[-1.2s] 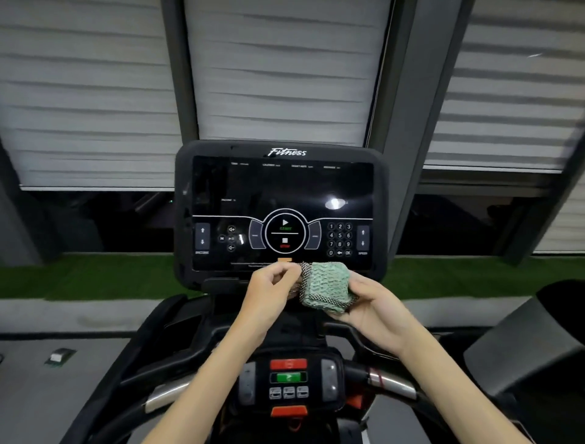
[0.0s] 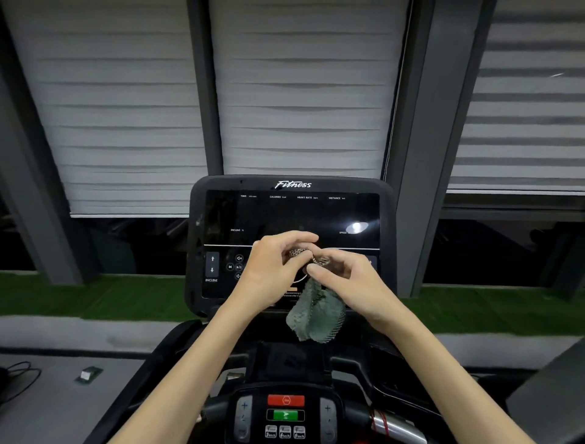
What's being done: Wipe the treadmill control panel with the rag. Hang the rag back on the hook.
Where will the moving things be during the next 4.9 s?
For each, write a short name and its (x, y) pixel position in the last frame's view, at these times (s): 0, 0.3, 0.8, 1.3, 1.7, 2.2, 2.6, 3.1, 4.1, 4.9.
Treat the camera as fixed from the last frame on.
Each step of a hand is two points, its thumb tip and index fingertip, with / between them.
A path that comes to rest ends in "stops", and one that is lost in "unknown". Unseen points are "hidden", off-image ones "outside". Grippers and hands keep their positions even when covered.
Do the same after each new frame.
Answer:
green rag with checkered trim: (316, 307) (298, 312) (261, 334) outside hidden hidden hidden hidden hidden hidden
left hand: (310, 252)/(319, 238) (308, 248)/(297, 247) (254, 259)/(260, 262) (54, 392)/(59, 402) unknown
right hand: (308, 265)/(301, 253) (303, 263)/(290, 260) (261, 268)/(251, 271) (78, 389)/(81, 395) unknown

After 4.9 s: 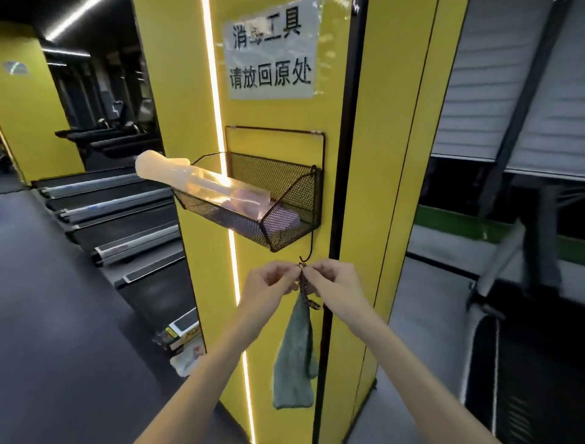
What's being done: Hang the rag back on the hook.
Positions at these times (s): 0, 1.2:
green rag with checkered trim: (295, 352) (282, 335)

